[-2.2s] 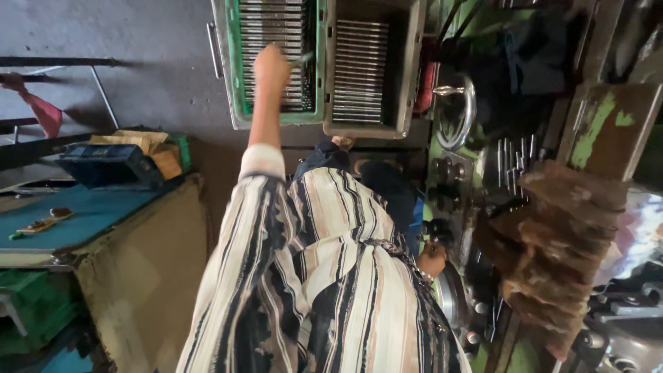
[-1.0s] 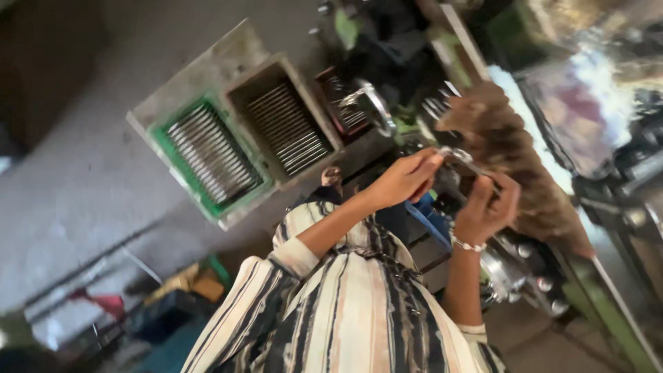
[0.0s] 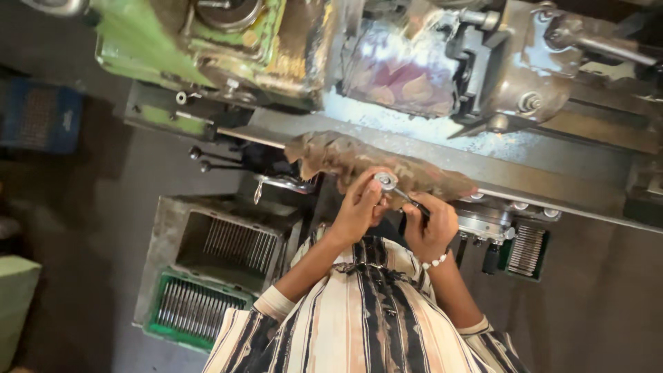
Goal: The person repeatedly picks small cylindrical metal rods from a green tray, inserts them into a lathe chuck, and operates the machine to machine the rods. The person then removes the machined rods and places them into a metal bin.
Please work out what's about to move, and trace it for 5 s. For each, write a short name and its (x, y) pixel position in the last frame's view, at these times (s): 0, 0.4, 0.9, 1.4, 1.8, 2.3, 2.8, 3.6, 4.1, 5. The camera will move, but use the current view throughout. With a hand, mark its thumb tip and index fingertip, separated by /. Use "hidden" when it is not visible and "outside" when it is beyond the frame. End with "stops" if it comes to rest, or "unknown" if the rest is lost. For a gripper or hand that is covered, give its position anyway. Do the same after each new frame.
steel rod: (377, 195) (386, 187) (418, 167) (460, 142) (434, 151) (431, 150) (439, 151) (456, 129) (469, 83) (418, 49)
steel rod: hidden (434, 9) (434, 9) (434, 9) (434, 9) (434, 9) (434, 9) (434, 9) (434, 9) (414, 39)
ring-shaped drive dog clamp: (385, 180) (425, 171) (480, 157) (469, 130) (448, 108) (449, 106) (462, 108) (460, 85) (477, 63) (407, 36)
small metal key wrench: (414, 203) (437, 182) (464, 156) (491, 131) (480, 130) (472, 131) (484, 138) (506, 104) (513, 90) hidden
tailstock lever with black knob: (611, 50) (611, 50) (611, 50) (611, 50) (611, 50) (611, 50) (611, 50) (611, 50) (611, 50) (581, 72)
left hand: (379, 182)/(391, 177) (426, 233)/(426, 217) (485, 168)/(472, 141) (456, 155)/(449, 128) (448, 120)/(439, 134) (454, 116)/(442, 134) (464, 128)/(456, 136) (473, 103)/(458, 123) (494, 81)/(470, 104) (404, 15)/(404, 25)
right hand: (404, 203)/(415, 198) (411, 228)/(418, 241) (482, 157)/(469, 164) (487, 131)/(481, 140) (481, 132)/(492, 123) (471, 140)/(479, 130) (482, 140)/(493, 130) (495, 101)/(515, 106) (513, 81)/(512, 109) (598, 102)/(617, 99)

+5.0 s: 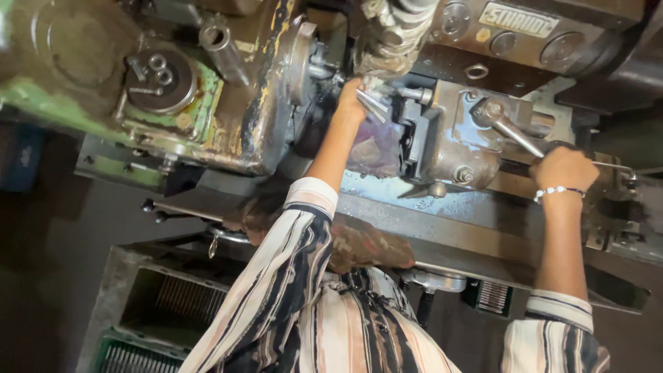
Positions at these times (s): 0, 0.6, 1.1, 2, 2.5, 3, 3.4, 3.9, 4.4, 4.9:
steel rod: (373, 105) (369, 91) (369, 79) (370, 81) hidden hidden hidden hidden hidden hidden
steel rod: (365, 101) (365, 104) (359, 92) (232, 185) (200, 280) (178, 325) (206, 313) (258, 331) (245, 322) hidden
ring-shaped drive dog clamp: (351, 102) (341, 83) (336, 73) (339, 76) hidden hidden hidden hidden hidden hidden
ring-shaped drive dog clamp: (340, 79) (325, 103) (326, 94) (219, 199) (132, 325) outside (152, 369) outside (287, 327) (297, 328)
tailstock lever with black knob: (523, 138) (531, 134) (526, 126) (542, 116) hidden hidden hidden hidden hidden hidden
left hand: (361, 71)/(362, 80) (344, 81)/(345, 82) (340, 72)/(344, 75) (253, 196)/(235, 182) (211, 266)/(215, 271) (214, 313)/(204, 320) (238, 299)/(237, 305) (243, 297)/(263, 305) (251, 309)/(247, 305) (214, 355)/(204, 358)
right hand: (538, 168)/(555, 167) (549, 149)/(569, 149) (543, 145)/(567, 143) (425, 254)/(427, 252) (258, 253)/(254, 262) (239, 290)/(246, 300) (263, 294)/(269, 309) (256, 302)/(264, 295) (348, 302)/(352, 301) (351, 304)/(358, 302)

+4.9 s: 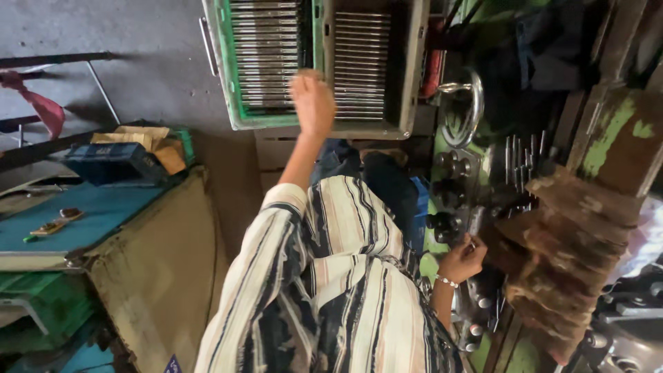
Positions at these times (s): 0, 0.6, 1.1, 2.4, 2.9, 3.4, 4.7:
ring-shaped drive dog clamp: (474, 223) (463, 231) (463, 227) hidden hidden hidden outside
left hand: (324, 85)/(317, 75) (333, 24)/outside (329, 27)/outside unknown
right hand: (467, 233)/(470, 238) (451, 239)/(455, 242) (444, 237)/(448, 238) (429, 251)/(432, 254) (429, 253)/(433, 255) (437, 250)/(441, 252) outside

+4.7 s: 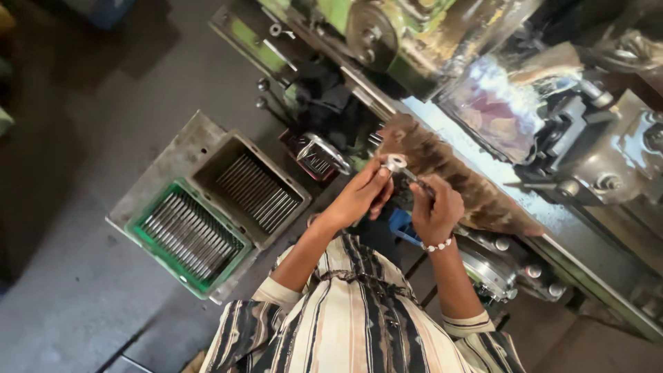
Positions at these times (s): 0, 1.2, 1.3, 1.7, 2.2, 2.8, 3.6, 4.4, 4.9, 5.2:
steel rod: (554, 70) (554, 70) (554, 70) (554, 70) (554, 70) (554, 70) hidden (503, 94) (503, 88) (504, 85)
steel rod: (375, 193) (521, 158) (487, 159) (507, 167) (551, 144) (556, 148) (505, 102) (516, 79) (520, 74) (522, 70)
ring-shaped drive dog clamp: hidden (506, 49) (506, 49) (506, 49) (506, 49) (506, 49) hidden (479, 68) (476, 66) (478, 63)
ring-shaped drive dog clamp: (395, 163) outside (628, 108) (656, 113) outside outside (523, 58) (525, 52) (527, 46) (530, 43)
small metal key wrench: (421, 182) (535, 186) (541, 182) (566, 161) (573, 160) (627, 143) hidden hidden hidden hidden
tailstock lever with black knob: hidden outside outside outside outside outside (655, 170) (662, 165) (659, 165) outside
left hand: (383, 168)/(399, 163) (524, 150)/(513, 149) (499, 117)/(500, 143) (524, 127)/(529, 155) (575, 155)/(551, 158) (597, 130)/(571, 141) (506, 60)/(510, 72) (499, 62)/(496, 62) (498, 52)/(500, 58) (498, 53)/(501, 58)
right hand: (413, 181)/(425, 178) (546, 178)/(532, 195) (585, 165)/(574, 169) (555, 167)/(577, 159) (563, 166)/(583, 164) (635, 141)/(634, 166) outside outside outside outside

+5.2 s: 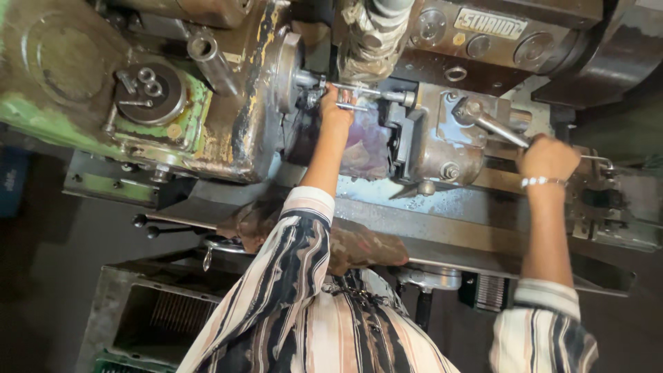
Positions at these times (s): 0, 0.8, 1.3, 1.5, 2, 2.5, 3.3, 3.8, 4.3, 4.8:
steel rod: (348, 106) (335, 122) (263, 199) (229, 235) (125, 346) outside outside outside (198, 365) (217, 363)
steel rod: (354, 88) (344, 73) stops
ring-shaped drive dog clamp: (313, 98) (302, 101) (140, 296) (167, 304) (143, 324) (134, 355) (163, 350) (175, 340) hidden hidden
tailstock lever with black knob: (503, 130) (512, 117) stops
left hand: (327, 81)/(334, 84) (319, 93)/(318, 93) (159, 273)/(156, 270) (183, 291)/(177, 290) (163, 308)/(163, 314) (156, 335)/(145, 346) (154, 349)/(148, 358) (198, 328)/(218, 332) (222, 352)/(218, 341) (236, 349)/(234, 340)
right hand: (522, 148)/(541, 145) (428, 264)/(425, 258) (355, 267)/(357, 261) (262, 278)/(265, 278) (195, 293)/(194, 305) (189, 311)/(187, 321) (195, 313)/(203, 330) (199, 345)/(206, 339) (326, 344)/(334, 342) (337, 357)/(341, 354)

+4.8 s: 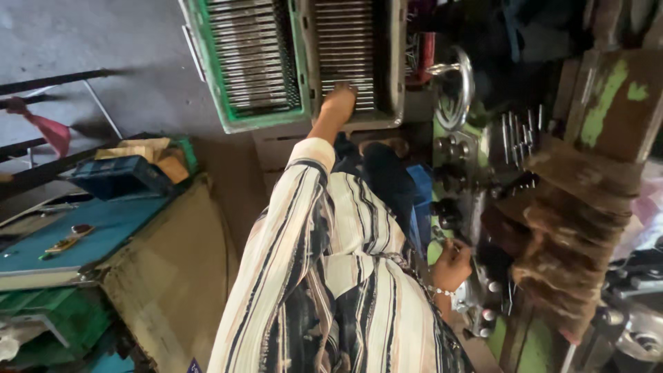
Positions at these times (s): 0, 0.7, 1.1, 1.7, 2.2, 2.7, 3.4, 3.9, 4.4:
steel rod: hidden (262, 93) (265, 110) (287, 59) (513, 221) (550, 245) (617, 313) (607, 299) outside
ring-shaped drive dog clamp: hidden hidden hidden (481, 187) (610, 202) (596, 242) (610, 300) outside outside
small metal key wrench: hidden hidden hidden hidden (616, 249) (575, 277) (592, 311) (648, 344) outside
left hand: (351, 95)/(355, 84) (280, 107)/(288, 101) (261, 114)/(260, 102) (283, 73)/(262, 61) (600, 210)/(540, 228) (613, 233)/(577, 247) (622, 337)/(632, 305) (551, 355)/(581, 348) outside
right hand: (448, 238)/(452, 240) (465, 225)/(469, 227) (461, 217)/(466, 221) (489, 199)/(494, 201) (623, 240)/(618, 238) (579, 273)/(582, 275) (601, 328)/(580, 307) (520, 289)/(512, 290) outside

